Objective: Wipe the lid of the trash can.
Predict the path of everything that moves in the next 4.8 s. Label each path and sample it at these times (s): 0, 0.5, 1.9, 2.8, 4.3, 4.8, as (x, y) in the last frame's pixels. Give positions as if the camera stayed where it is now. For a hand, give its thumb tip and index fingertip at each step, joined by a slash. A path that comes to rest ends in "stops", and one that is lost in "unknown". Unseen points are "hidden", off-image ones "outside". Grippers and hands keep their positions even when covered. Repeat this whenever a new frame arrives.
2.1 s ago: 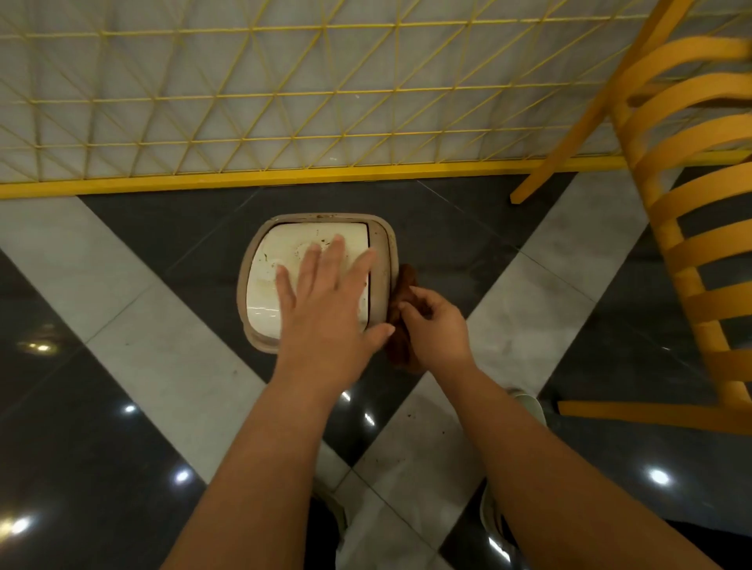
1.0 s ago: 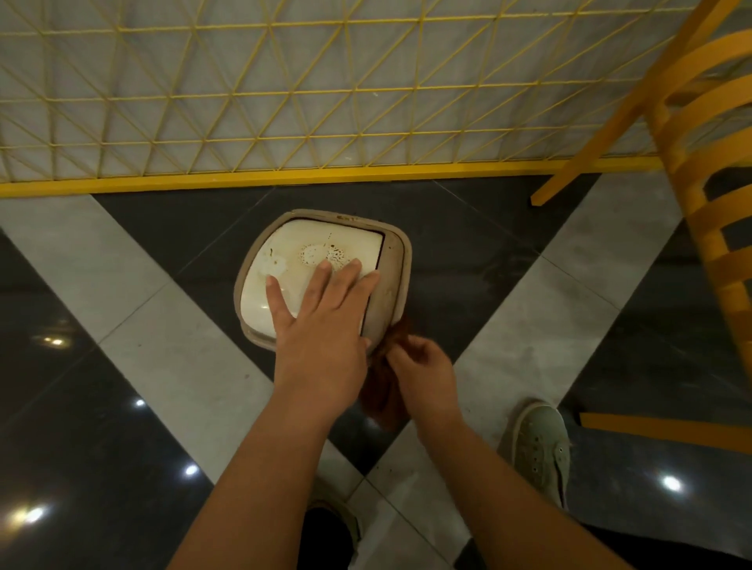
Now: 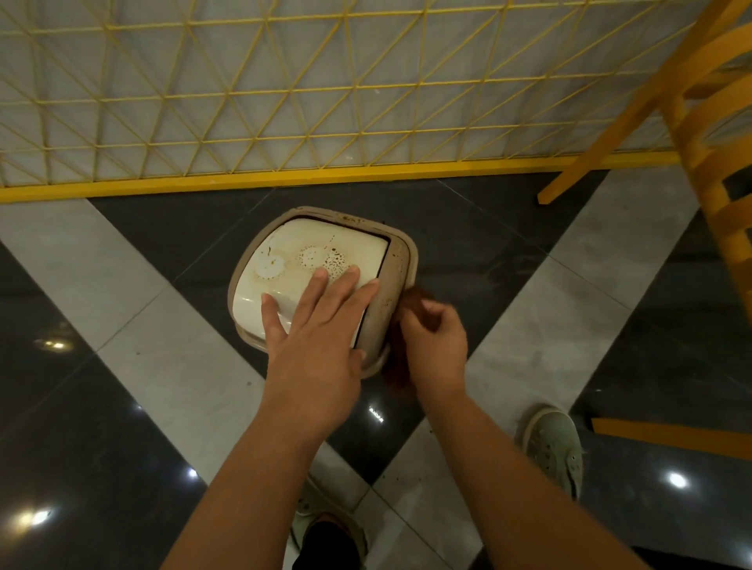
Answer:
brown cleaning cloth: (403, 335) (410, 303) (395, 301) (399, 320) (394, 364) (382, 395)
left hand: (360, 340)/(373, 266) (359, 342)/(372, 268) (358, 338)/(363, 261) (359, 329)/(355, 254) stops
right hand: (407, 309)/(415, 303) (410, 278)/(423, 270) (396, 296)/(393, 274) (398, 338)/(390, 314) (386, 330)/(400, 319) (379, 358)/(392, 349)

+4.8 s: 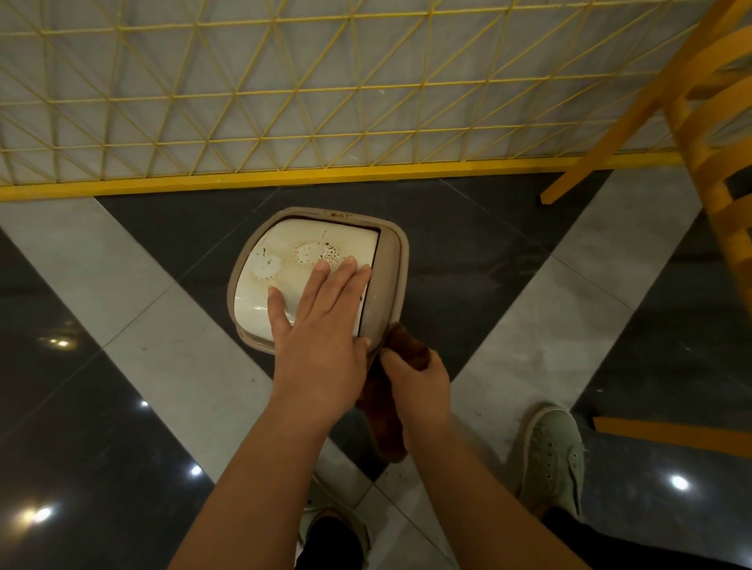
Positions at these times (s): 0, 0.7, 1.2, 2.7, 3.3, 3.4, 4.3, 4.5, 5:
brown cleaning cloth: (387, 390) (413, 298) (397, 371) (405, 389) (405, 374) (408, 338) (395, 333) (407, 299) (403, 313)
left hand: (365, 326)/(363, 252) (364, 331)/(366, 255) (365, 341)/(375, 303) (356, 336)/(304, 252) stops
right hand: (383, 354)/(397, 346) (403, 258)/(399, 261) (408, 330)/(409, 332) (398, 339)/(402, 344) (399, 324)/(405, 326) (404, 287)/(408, 296) (401, 346)/(392, 325) (415, 289)/(415, 269) (413, 305)/(412, 281)

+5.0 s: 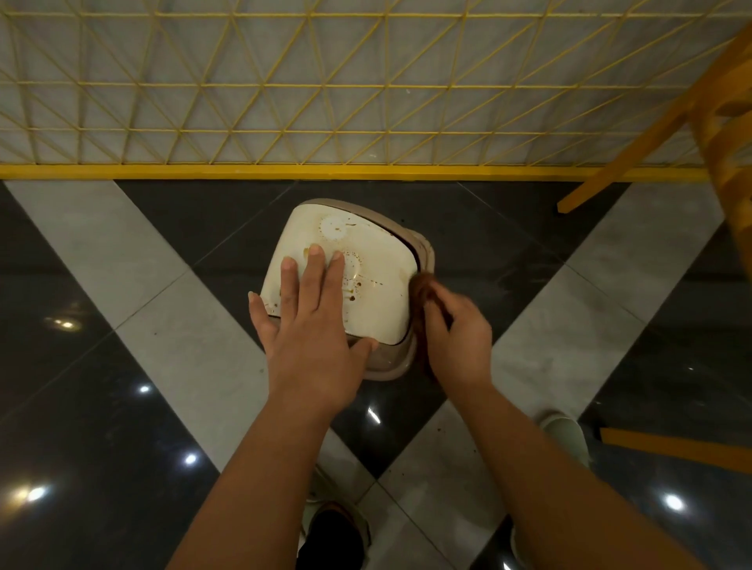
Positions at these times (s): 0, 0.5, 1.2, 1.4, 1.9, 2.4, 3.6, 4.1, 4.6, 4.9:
beige trash can with white swing lid: (348, 286) (348, 285) (347, 284) (348, 285) (343, 283) (341, 294) (333, 299) (334, 298) (338, 302) (344, 312)
brown cleaning cloth: (421, 311) (400, 390) (411, 365) (418, 306) (424, 342) (444, 318) (426, 357) (442, 372) (418, 392) (424, 403)
left hand: (372, 329)/(333, 242) (373, 328)/(334, 242) (372, 329)/(333, 244) (371, 331)/(333, 244) (364, 336)/(336, 247) (333, 342)/(300, 250) (329, 327)/(279, 251) (329, 322)/(277, 245) (317, 315)/(289, 231) (366, 331)/(368, 237)
right hand: (432, 303)/(432, 280) (405, 373)/(400, 357) (416, 373)/(413, 351) (426, 303)/(421, 288) (432, 303)/(429, 291) (438, 279)/(428, 268) (431, 332)/(430, 318) (448, 337)/(442, 327) (422, 343)/(423, 345) (446, 362)/(452, 359)

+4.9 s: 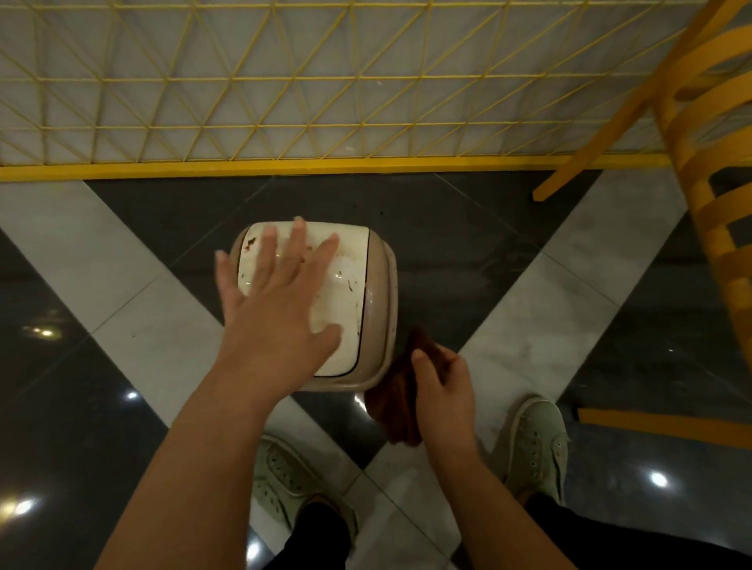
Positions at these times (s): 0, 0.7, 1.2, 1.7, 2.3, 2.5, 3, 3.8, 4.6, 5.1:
beige trash can with white swing lid: (314, 303) (308, 302) (309, 301) (310, 303) (310, 303) (309, 304) (297, 323) (298, 315) (288, 307) (288, 308)
brown cleaning cloth: (399, 390) (398, 284) (395, 266) (388, 387) (396, 358) (396, 286) (397, 405) (382, 353) (385, 282) (358, 305)
left hand: (338, 321)/(335, 227) (373, 322)/(365, 227) (375, 321)/(367, 226) (379, 317)/(364, 223) (378, 316)/(364, 223) (374, 318)/(365, 225) (369, 346)/(362, 288) (364, 319)/(353, 256) (357, 313)/(304, 226) (331, 327)/(297, 232)
right hand: (420, 349)/(426, 346) (397, 289)/(388, 269) (399, 264)/(388, 246) (388, 381)/(381, 362) (397, 357)/(390, 333) (399, 286)/(389, 268) (408, 377)/(404, 355) (388, 347)/(377, 326) (389, 261)/(388, 233) (362, 310)/(349, 286)

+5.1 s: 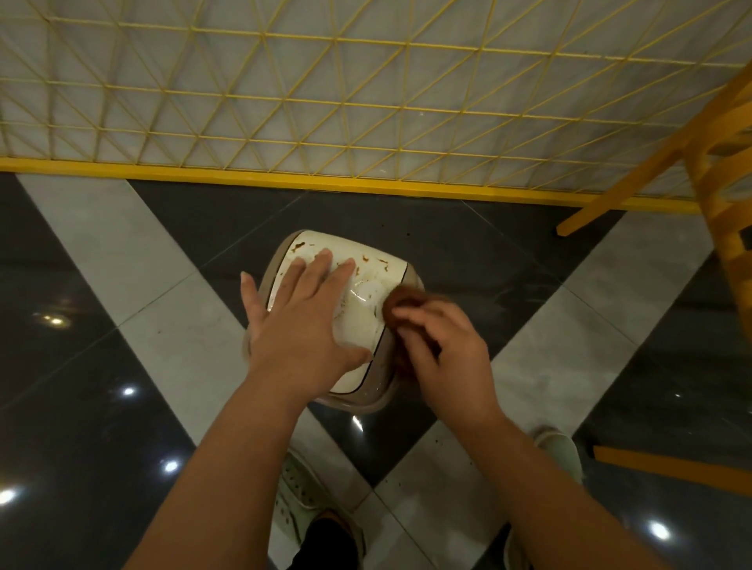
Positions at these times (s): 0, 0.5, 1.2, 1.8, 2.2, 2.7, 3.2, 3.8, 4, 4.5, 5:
brown cleaning cloth: (402, 323) (400, 352) (409, 373) (411, 380) (404, 389) (410, 304) (407, 358) (394, 363) (411, 310) (410, 323) (372, 424)
left hand: (372, 342)/(350, 248) (361, 307)/(348, 250) (371, 315)/(348, 248) (380, 306)/(353, 240) (381, 305)/(354, 240) (381, 304)/(354, 240) (382, 306)/(354, 241) (365, 315)/(354, 244) stops
right hand: (405, 328)/(394, 304) (394, 374)/(384, 356) (393, 404)/(380, 396) (399, 400)/(390, 383) (402, 373)/(404, 355) (423, 247)/(419, 237) (420, 314)/(418, 298) (404, 328)/(405, 309) (422, 273)/(418, 260) (426, 287)/(418, 278) (375, 406)/(369, 391)

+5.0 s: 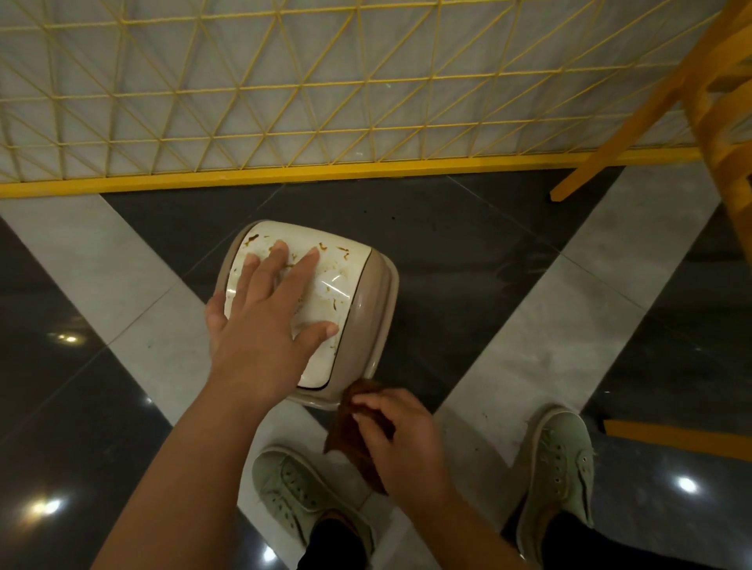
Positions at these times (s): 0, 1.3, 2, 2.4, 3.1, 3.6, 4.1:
beige trash can with white swing lid: (304, 313) (285, 341) (287, 339) stops
brown cleaning cloth: (355, 429) (358, 360) (348, 401) (355, 352) (319, 435) (343, 433) (347, 392)
left hand: (331, 318)/(310, 244) (322, 338)/(304, 266) (326, 333)/(304, 263) (328, 331)/(306, 263) (319, 323)/(306, 262) stops
right hand: (357, 410)/(349, 394) (365, 325)/(365, 308) (363, 360)/(364, 346) (366, 312)/(368, 296) (326, 401)/(321, 384) (359, 381)/(355, 369) (338, 383)/(345, 345)

